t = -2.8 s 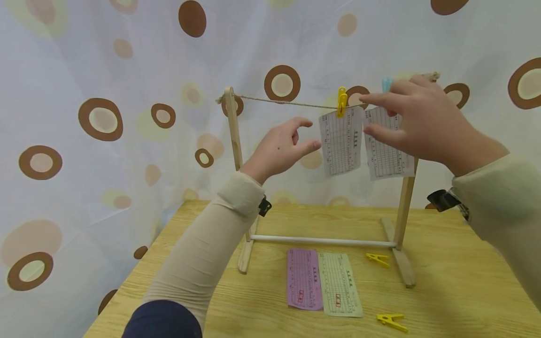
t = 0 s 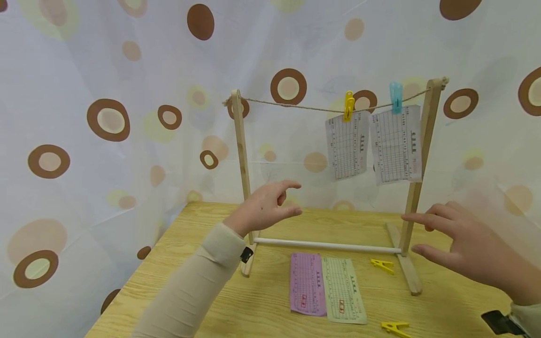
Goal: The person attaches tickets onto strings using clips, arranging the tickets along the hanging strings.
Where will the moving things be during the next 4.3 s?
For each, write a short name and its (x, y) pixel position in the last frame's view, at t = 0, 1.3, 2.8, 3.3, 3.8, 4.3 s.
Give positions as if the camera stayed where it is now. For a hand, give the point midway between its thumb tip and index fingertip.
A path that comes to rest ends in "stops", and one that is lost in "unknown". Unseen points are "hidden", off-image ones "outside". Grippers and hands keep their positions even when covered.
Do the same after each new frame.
left hand: (307, 197) (304, 230) (303, 257) (302, 260) stops
right hand: (407, 234) (403, 285) (403, 320) (400, 319) stops

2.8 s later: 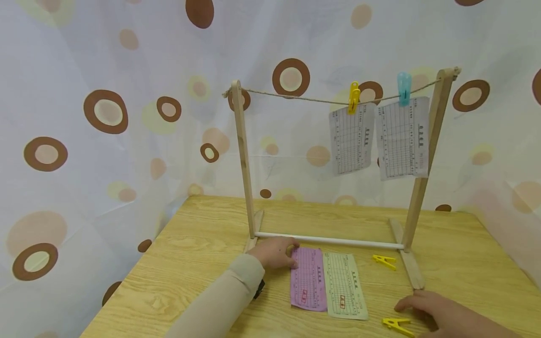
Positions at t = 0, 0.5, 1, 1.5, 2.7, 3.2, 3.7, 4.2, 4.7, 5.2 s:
pink paper ticket: (309, 279) (307, 280) (306, 279) (304, 276) (305, 280) (303, 277) (302, 273) (304, 271) (303, 268) (305, 261)
yellow plastic clip: (397, 325) (397, 325) (395, 323) (395, 323) (394, 310) (393, 303) (392, 292) (390, 280) (390, 273) (389, 264)
left hand: (304, 253) (303, 256) (300, 259) (299, 257) (302, 251) (300, 248) (299, 245) (301, 244) (300, 240) (300, 235)
right hand: (405, 317) (402, 316) (401, 315) (398, 314) (400, 303) (399, 296) (398, 285) (397, 276) (396, 268) (395, 260)

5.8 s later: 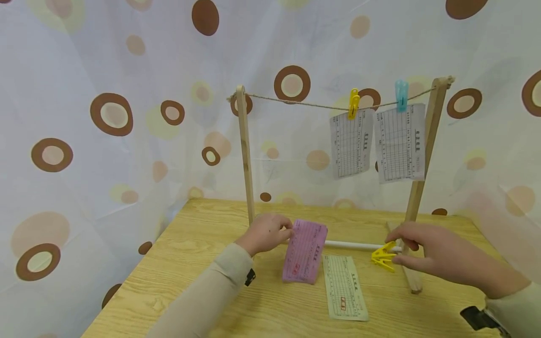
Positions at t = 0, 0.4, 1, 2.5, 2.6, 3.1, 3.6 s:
pink paper ticket: (304, 252) (305, 246) (305, 238) (297, 199) (297, 198) (298, 190) (299, 176)
yellow plastic clip: (383, 253) (378, 242) (371, 219) (353, 153) (351, 149) (347, 126) (340, 105)
left hand: (299, 230) (299, 227) (299, 220) (289, 184) (288, 183) (289, 174) (291, 162)
right hand: (390, 251) (385, 240) (379, 221) (360, 152) (359, 147) (355, 124) (350, 100)

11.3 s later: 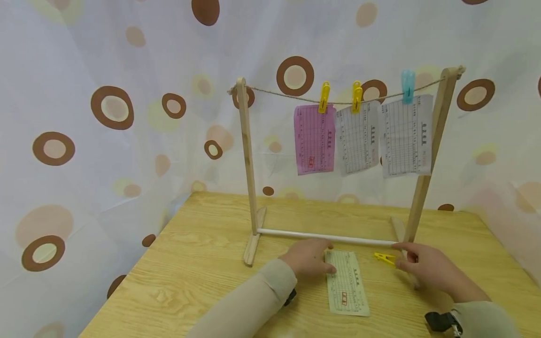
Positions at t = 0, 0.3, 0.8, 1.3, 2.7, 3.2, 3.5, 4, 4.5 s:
pale green paper ticket: (347, 283) (347, 282) (346, 283) (340, 282) (340, 272) (336, 264) (334, 261) (330, 253) (326, 241)
yellow plastic clip: (385, 258) (386, 257) (386, 258) (385, 259) (387, 247) (387, 239) (385, 236) (383, 227) (381, 218)
left hand: (339, 255) (338, 257) (337, 257) (332, 265) (335, 251) (331, 242) (329, 239) (325, 236) (321, 229)
right hand: (392, 251) (392, 256) (393, 258) (392, 259) (391, 242) (392, 236) (392, 234) (390, 227) (389, 216)

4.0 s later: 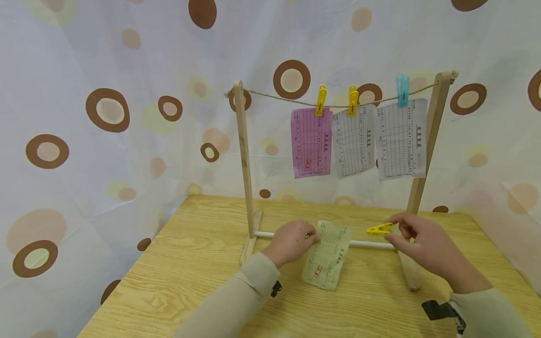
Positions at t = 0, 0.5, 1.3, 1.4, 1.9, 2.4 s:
pale green paper ticket: (327, 255) (323, 243) (307, 225) (304, 223) (292, 210) (280, 184)
yellow plastic clip: (380, 229) (377, 219) (364, 197) (360, 193) (345, 177) (326, 150)
left hand: (322, 238) (318, 231) (298, 214) (296, 212) (285, 200) (271, 176)
right hand: (386, 229) (385, 218) (374, 197) (370, 193) (355, 178) (337, 150)

